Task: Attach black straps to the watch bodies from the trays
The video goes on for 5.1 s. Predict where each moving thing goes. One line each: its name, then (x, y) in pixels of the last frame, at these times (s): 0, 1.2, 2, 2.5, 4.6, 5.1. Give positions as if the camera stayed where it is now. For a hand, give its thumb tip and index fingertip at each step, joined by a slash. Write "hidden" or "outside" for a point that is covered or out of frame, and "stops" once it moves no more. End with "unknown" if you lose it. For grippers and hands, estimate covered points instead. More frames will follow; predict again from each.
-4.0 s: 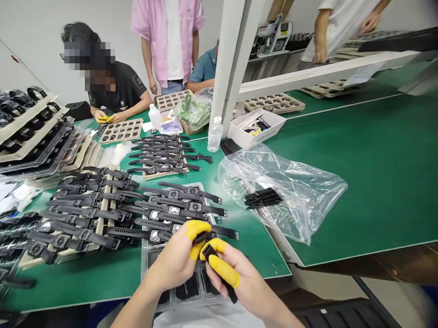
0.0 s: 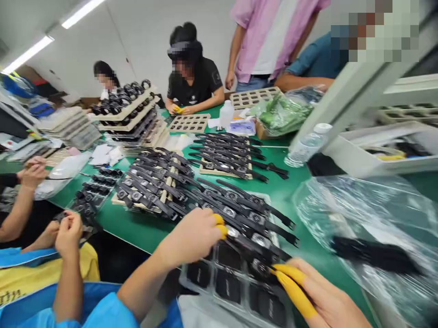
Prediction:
black smartwatch body: (244, 250) (235, 253) (235, 253) (235, 253) hidden hidden
black watch strap: (272, 271) (261, 276) (261, 276) (261, 276) hidden hidden
black smartwatch body: (238, 241) (238, 241) (250, 246) hidden (281, 263) (281, 258)
left hand: (220, 238)/(223, 239) (196, 249)/(201, 248) (196, 249)/(205, 242) unknown
right hand: (283, 287)/(272, 282) (411, 276)/(425, 284) (402, 264)/(430, 270) outside unknown

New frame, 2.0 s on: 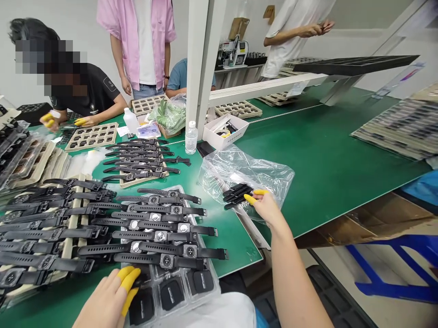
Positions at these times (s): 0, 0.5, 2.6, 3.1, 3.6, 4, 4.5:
black smartwatch body: (142, 274) hidden (181, 254) (170, 257) (154, 238) (182, 255) (184, 255)
black watch strap: hidden (255, 204) hidden hidden (175, 275) hidden hidden
black watch strap: hidden (260, 202) hidden hidden (207, 263) (196, 269) (199, 268)
right hand: (244, 196)/(251, 193) (262, 192)/(260, 191) unknown

